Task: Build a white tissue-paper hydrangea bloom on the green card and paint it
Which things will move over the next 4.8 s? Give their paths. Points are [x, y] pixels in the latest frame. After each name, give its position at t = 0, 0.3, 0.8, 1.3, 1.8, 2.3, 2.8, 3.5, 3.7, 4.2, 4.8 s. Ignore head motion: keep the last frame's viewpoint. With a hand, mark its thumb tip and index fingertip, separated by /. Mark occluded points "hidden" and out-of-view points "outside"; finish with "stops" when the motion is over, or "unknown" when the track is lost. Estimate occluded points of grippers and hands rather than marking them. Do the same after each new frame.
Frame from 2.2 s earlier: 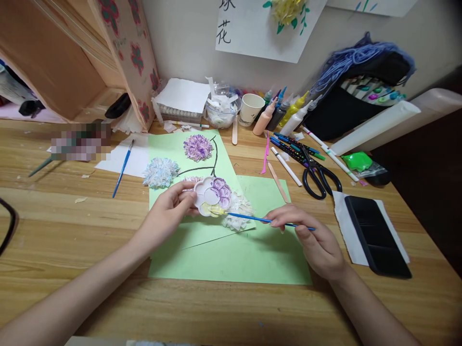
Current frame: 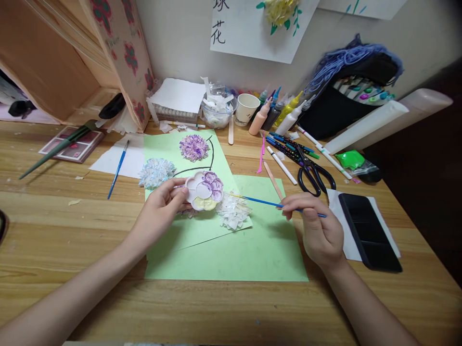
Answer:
white flower-shaped paint palette: [204, 190] [204, 190] [204, 190] [205, 193] [202, 191] [194, 181] [197, 185] stops
thin blue paintbrush: [278, 206] [277, 205] [282, 206] [258, 216] [283, 200] [267, 180] [270, 190] [273, 195] [276, 195] [274, 198] [280, 198]
left hand: [192, 188]/[192, 181] [192, 188]/[192, 181] [193, 187]/[193, 182] [194, 189]/[195, 184] [192, 187]/[193, 182] [183, 179]/[183, 174] [187, 182]/[185, 176] stops
right hand: [309, 208]/[285, 212] [306, 208]/[284, 211] [313, 212]/[288, 213] [294, 226]/[271, 226] [321, 204]/[298, 204] [291, 180]/[280, 184] [294, 188]/[281, 193] [292, 194]/[279, 200] [295, 195]/[281, 200] [295, 200]/[281, 205] [299, 201]/[283, 206]

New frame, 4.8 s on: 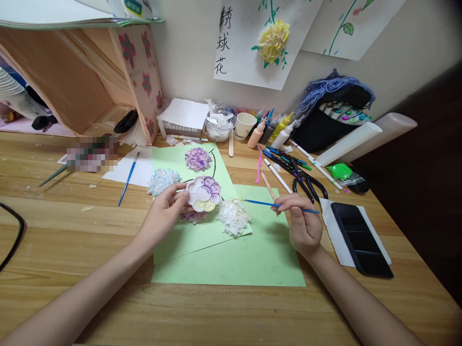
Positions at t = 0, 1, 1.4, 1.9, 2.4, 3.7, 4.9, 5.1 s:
thin blue paintbrush: [276, 205] [259, 224] [255, 223] [254, 224] [286, 197] [275, 196] stops
right hand: [293, 208]/[279, 212] [278, 232]/[262, 231] [274, 235]/[257, 233] [273, 234]/[257, 232] [305, 199]/[297, 200] [289, 192]/[288, 195] stops

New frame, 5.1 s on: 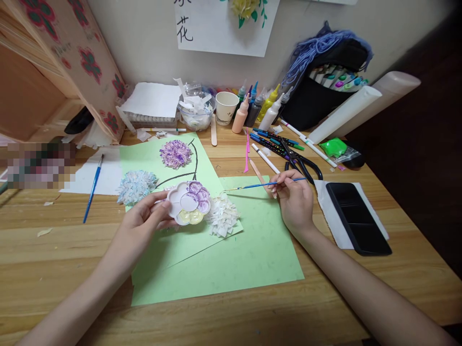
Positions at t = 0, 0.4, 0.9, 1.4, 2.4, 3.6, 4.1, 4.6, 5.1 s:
thin blue paintbrush: [265, 185] [264, 186] [266, 187] [265, 185] [247, 215] [274, 192] stops
right hand: [281, 179]/[279, 183] [281, 180]/[279, 185] [282, 180]/[280, 185] [282, 180]/[281, 185] [269, 216]/[256, 222] [294, 185]/[287, 194] stops

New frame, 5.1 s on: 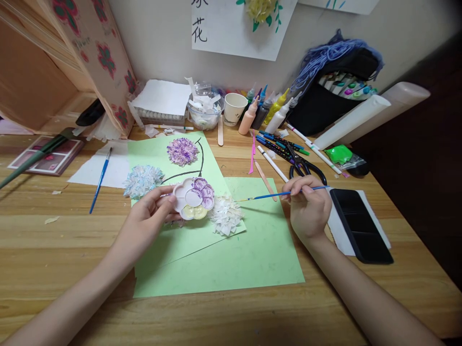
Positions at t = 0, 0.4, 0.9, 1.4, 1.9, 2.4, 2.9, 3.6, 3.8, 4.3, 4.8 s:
thin blue paintbrush: [282, 194] [280, 193] [282, 191] [283, 191] [257, 211] [284, 185] [272, 188] [276, 190] stops
right hand: [300, 186]/[294, 195] [299, 185]/[295, 192] [300, 181]/[296, 189] [307, 182]/[301, 190] [278, 210]/[265, 217] [308, 181]/[302, 188] [295, 180]/[290, 186] stops

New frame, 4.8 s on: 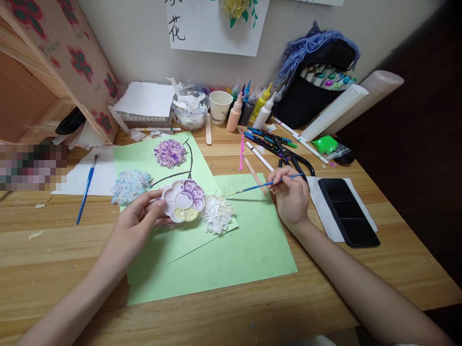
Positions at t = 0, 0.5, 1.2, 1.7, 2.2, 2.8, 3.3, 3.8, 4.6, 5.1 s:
thin blue paintbrush: [263, 185] [262, 185] [266, 187] [265, 187] [238, 212] [266, 184] [266, 186] [265, 185] [264, 187] [243, 211]
right hand: [282, 176]/[279, 183] [282, 176]/[278, 183] [285, 175]/[282, 185] [286, 177]/[283, 184] [260, 210]/[248, 218] [286, 176]/[286, 182] [283, 177]/[283, 184] [284, 177]/[283, 182] [284, 174]/[283, 183] [264, 210]/[254, 216]

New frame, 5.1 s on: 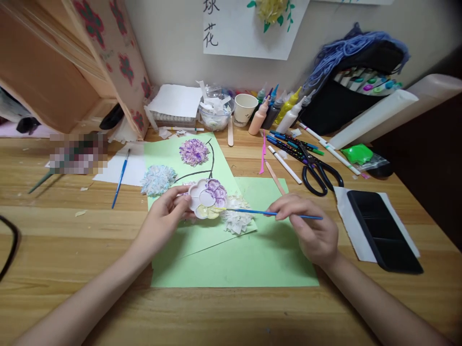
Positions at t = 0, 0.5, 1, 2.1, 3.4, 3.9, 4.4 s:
thin blue paintbrush: [267, 212] [288, 206] [289, 207] [290, 210] hidden [263, 222] [290, 214]
right hand: [290, 214]/[279, 219] [312, 209]/[301, 214] stops

